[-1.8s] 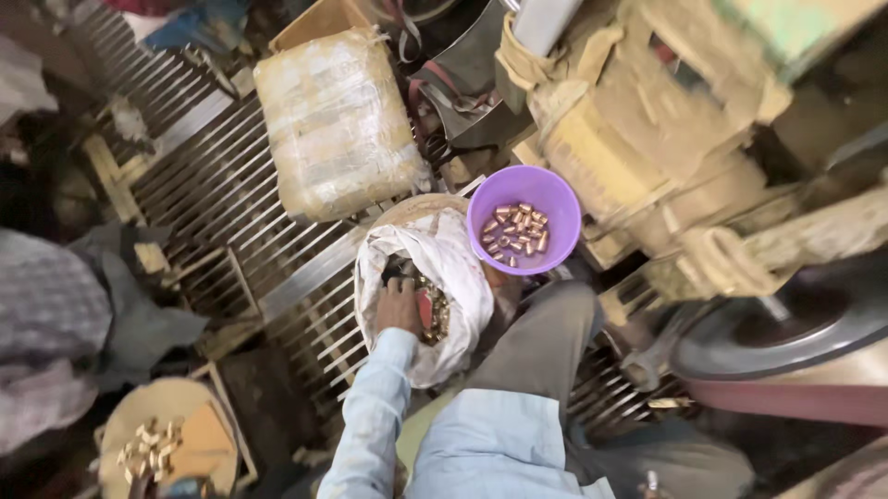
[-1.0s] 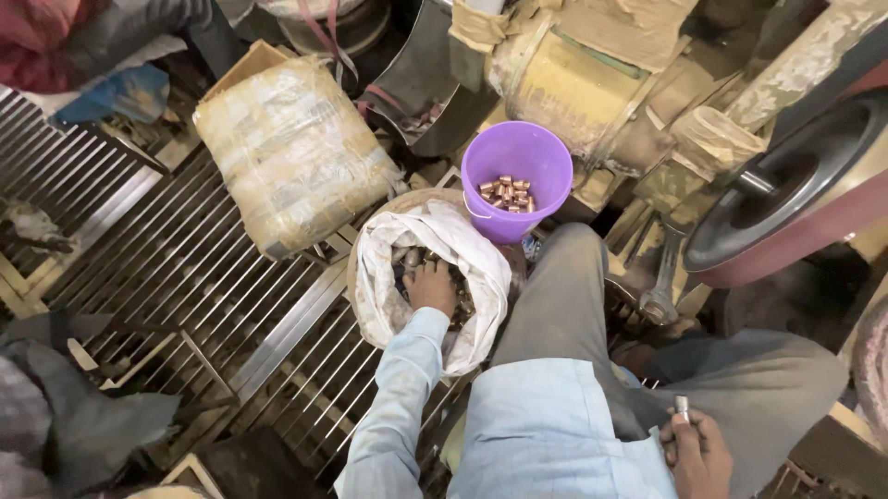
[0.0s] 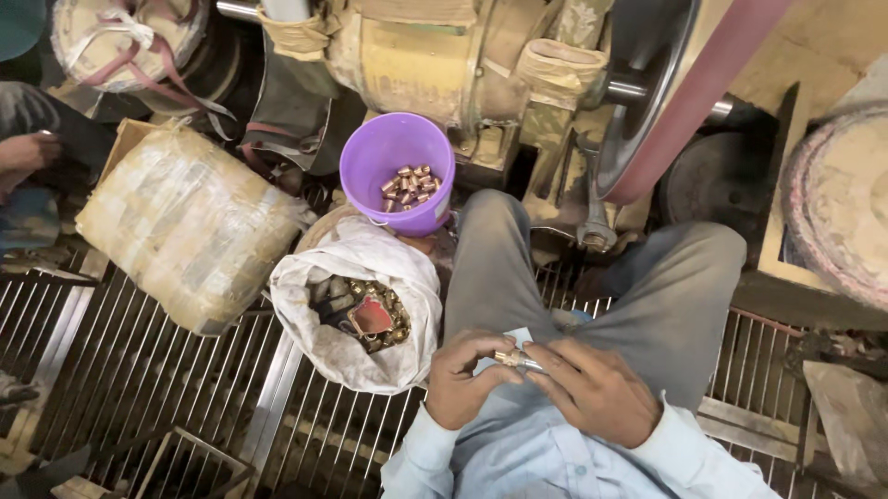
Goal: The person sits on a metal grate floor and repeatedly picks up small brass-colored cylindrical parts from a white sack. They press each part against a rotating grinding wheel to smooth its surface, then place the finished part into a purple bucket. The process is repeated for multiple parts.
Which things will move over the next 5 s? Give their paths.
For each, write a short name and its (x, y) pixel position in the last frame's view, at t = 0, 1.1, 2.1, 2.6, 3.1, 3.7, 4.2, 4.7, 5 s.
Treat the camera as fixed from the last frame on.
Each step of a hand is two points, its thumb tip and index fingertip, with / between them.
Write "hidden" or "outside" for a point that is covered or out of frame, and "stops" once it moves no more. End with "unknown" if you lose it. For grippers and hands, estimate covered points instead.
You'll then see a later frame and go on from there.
steel cylindrical holder tool: (534, 363) (583, 324) (559, 315) (561, 315) (559, 330) (555, 324) (508, 327) (510, 333) (503, 337)
small brass cylindrical part: (508, 358) (514, 313) (530, 310) (534, 307) (538, 308) (533, 307) hidden hidden hidden
left hand: (514, 377)/(505, 347) (515, 321)/(516, 303) (531, 315)/(537, 300) (529, 313)/(540, 300) (526, 312)/(541, 296) (548, 334)/(559, 333) (491, 341)/(496, 345) (495, 346)/(499, 349) (488, 337)/(489, 339)
right hand: (535, 382)/(531, 346) (599, 324)/(576, 318) (565, 332)/(566, 298) (565, 332)/(566, 301) (567, 336)/(555, 342) (536, 294)/(526, 309) (516, 325)/(517, 341) (519, 331)/(519, 354) (514, 332)/(510, 348)

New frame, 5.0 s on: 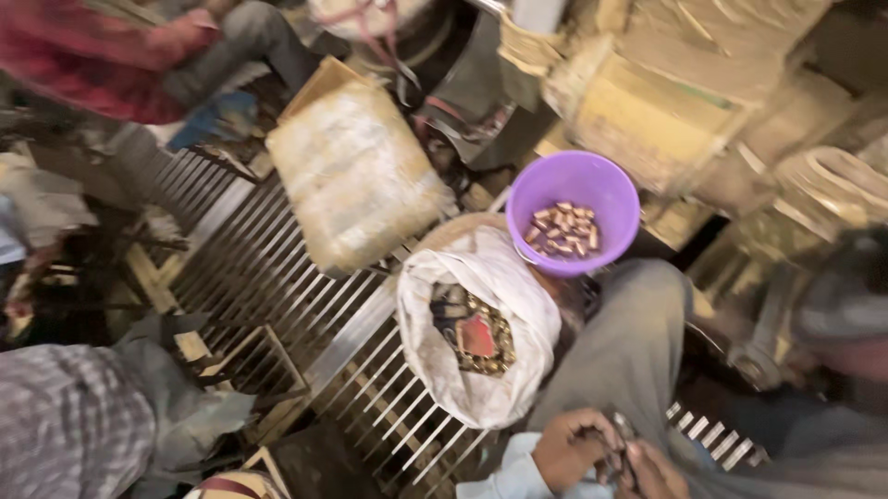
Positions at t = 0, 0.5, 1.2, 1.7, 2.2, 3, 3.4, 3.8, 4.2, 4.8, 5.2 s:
steel cylindrical holder tool: (623, 444) (621, 441) (638, 445) (666, 472) (685, 494) (705, 491) (715, 495) (719, 497) (768, 481) (828, 414) (832, 402)
left hand: (613, 445)/(613, 448) (612, 446)/(617, 434) (625, 477)/(649, 475) (658, 493)/outside (651, 480)/(670, 473) outside/(697, 465) (700, 490)/(712, 467) (702, 473)/(722, 463) (732, 459)/(748, 443) (791, 397)/(800, 393) (799, 389)/(806, 386)
right hand: (634, 438)/(620, 451) (616, 420)/(609, 411) (635, 468)/(637, 432) (655, 492)/(668, 451) outside/(684, 465) outside/(725, 489) outside outside outside/(774, 475) (833, 431)/(862, 417) (840, 422)/(869, 409)

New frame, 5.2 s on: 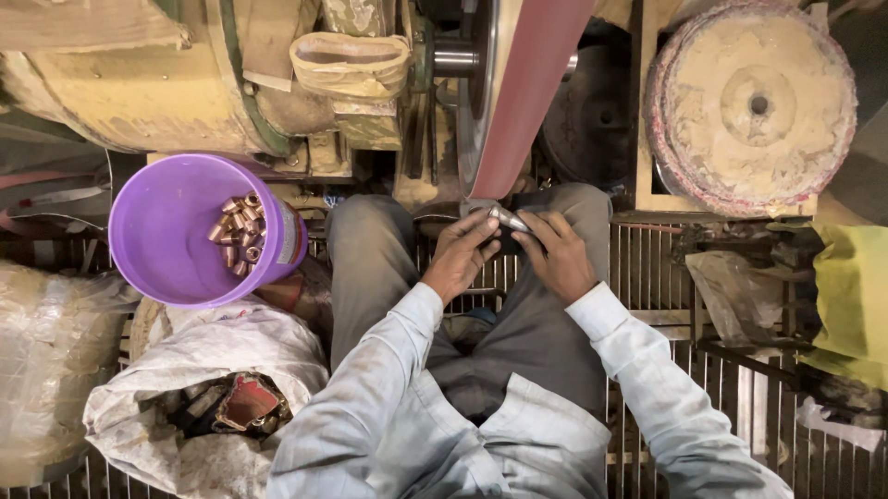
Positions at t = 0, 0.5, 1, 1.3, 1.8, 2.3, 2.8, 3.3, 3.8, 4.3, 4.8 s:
steel cylindrical holder tool: (509, 219) (511, 216) (515, 218) (513, 213) (511, 215) (510, 212) (510, 215) (510, 213) (515, 258) (467, 379) (424, 399)
left hand: (490, 223)/(497, 213) (491, 219)/(496, 210) (491, 217)/(497, 209) (490, 215)/(496, 207) (490, 216)/(497, 210) (487, 216)/(495, 207) (485, 218)/(494, 208) (486, 215)/(494, 209) (489, 264)/(498, 247) (247, 406)/(246, 400) (239, 409)/(230, 398)
right hand: (517, 236)/(523, 212) (519, 229)/(523, 208) (520, 232)/(523, 204) (519, 227)/(521, 202) (524, 218)/(520, 209) (518, 226)/(521, 204) (519, 224)/(520, 206) (520, 225)/(521, 212) (538, 263)/(533, 280) (486, 375)/(457, 393) (436, 407)/(419, 413)

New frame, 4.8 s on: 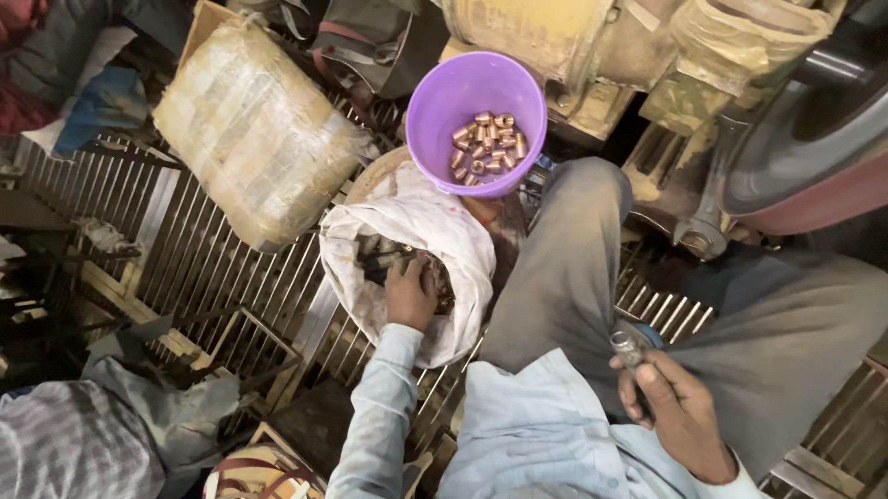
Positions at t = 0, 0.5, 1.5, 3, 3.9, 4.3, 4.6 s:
steel cylindrical holder tool: (631, 356) (626, 364) (635, 348) (669, 367) stops
small brass cylindrical part: hidden hidden (584, 325) (627, 343) (625, 338) stops
left hand: (431, 273)/(429, 261) (421, 253)/(409, 235) (571, 328)/(584, 308) (616, 346)/(637, 334) (609, 334)/(636, 325) (613, 335)/(633, 323) (621, 334)/(639, 321)
right hand: (645, 369)/(615, 365) (638, 376)/(613, 371) (633, 369)/(648, 331) (666, 397)/(669, 365) (665, 377)/(650, 359) (650, 376)/(668, 349) (650, 375)/(645, 350)

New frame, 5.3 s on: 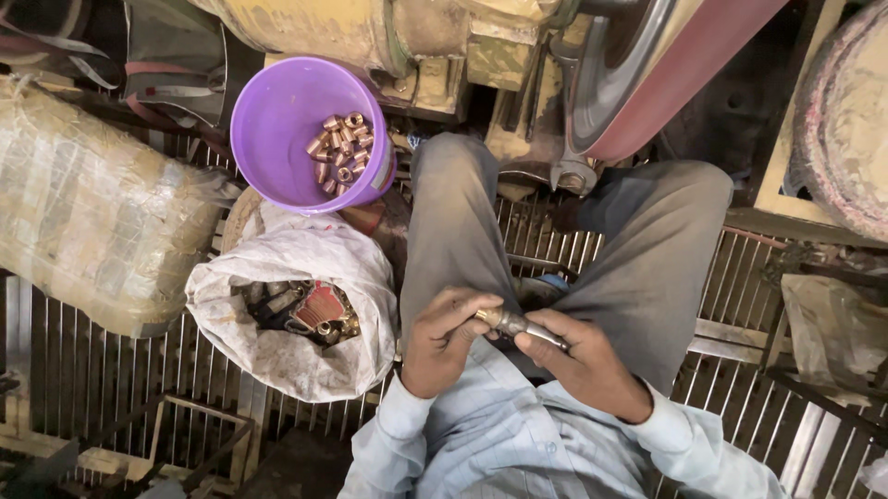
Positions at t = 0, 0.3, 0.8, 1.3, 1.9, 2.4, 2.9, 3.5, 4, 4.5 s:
steel cylindrical holder tool: (533, 330) (537, 332) (553, 338) (548, 337) (535, 327) (529, 331) (524, 328) (519, 330) (535, 329) (526, 319)
small brass cylindrical part: (490, 315) (474, 304) (492, 317) (498, 319) (495, 309) (489, 308) (475, 299) (472, 296) (493, 310) (489, 304)
left hand: (486, 320)/(496, 299) (471, 313)/(484, 291) (484, 324)/(503, 303) (495, 326)/(507, 309) (490, 312)/(502, 295) (485, 310)/(500, 298) (473, 305)/(486, 289) (453, 298)/(478, 284) (488, 317)/(499, 296) (491, 308)/(496, 299)
right hand: (524, 341)/(516, 335) (551, 338)/(526, 334) (537, 349)/(559, 324) (533, 350)/(545, 320) (541, 324)/(537, 323) (540, 314)/(530, 347) (541, 327)/(530, 357) (536, 337)/(522, 358) (532, 342)/(530, 332) (529, 335)/(529, 304)

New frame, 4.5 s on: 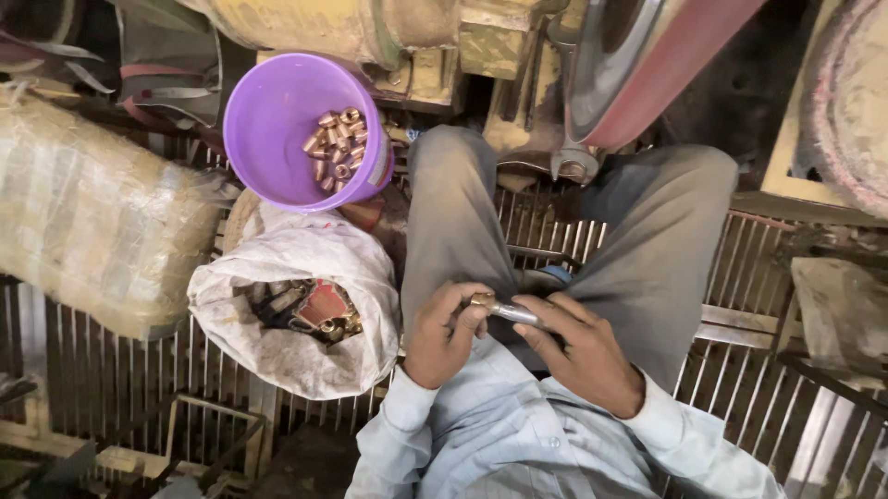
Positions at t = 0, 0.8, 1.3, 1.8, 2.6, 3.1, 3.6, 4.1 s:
steel cylindrical holder tool: (520, 315) (477, 334) (488, 335) (516, 348) (569, 300) (599, 201) (601, 172) (603, 170)
small brass cylindrical part: (483, 301) (357, 313) (296, 318) hidden hidden hidden hidden hidden
left hand: (484, 304)/(490, 295) (441, 317)/(446, 324) (305, 317)/(292, 307) (303, 300)/(292, 289) (528, 297)/(541, 277) (578, 209)/(587, 196) (581, 181)/(588, 173) (586, 179)/(591, 173)
right hand: (524, 330)/(523, 299) (487, 348)/(484, 315) (504, 346)/(476, 334) (507, 371)/(508, 339) (555, 310)/(572, 286) (603, 212)/(612, 189) (610, 184)/(616, 160) (613, 180)/(617, 156)

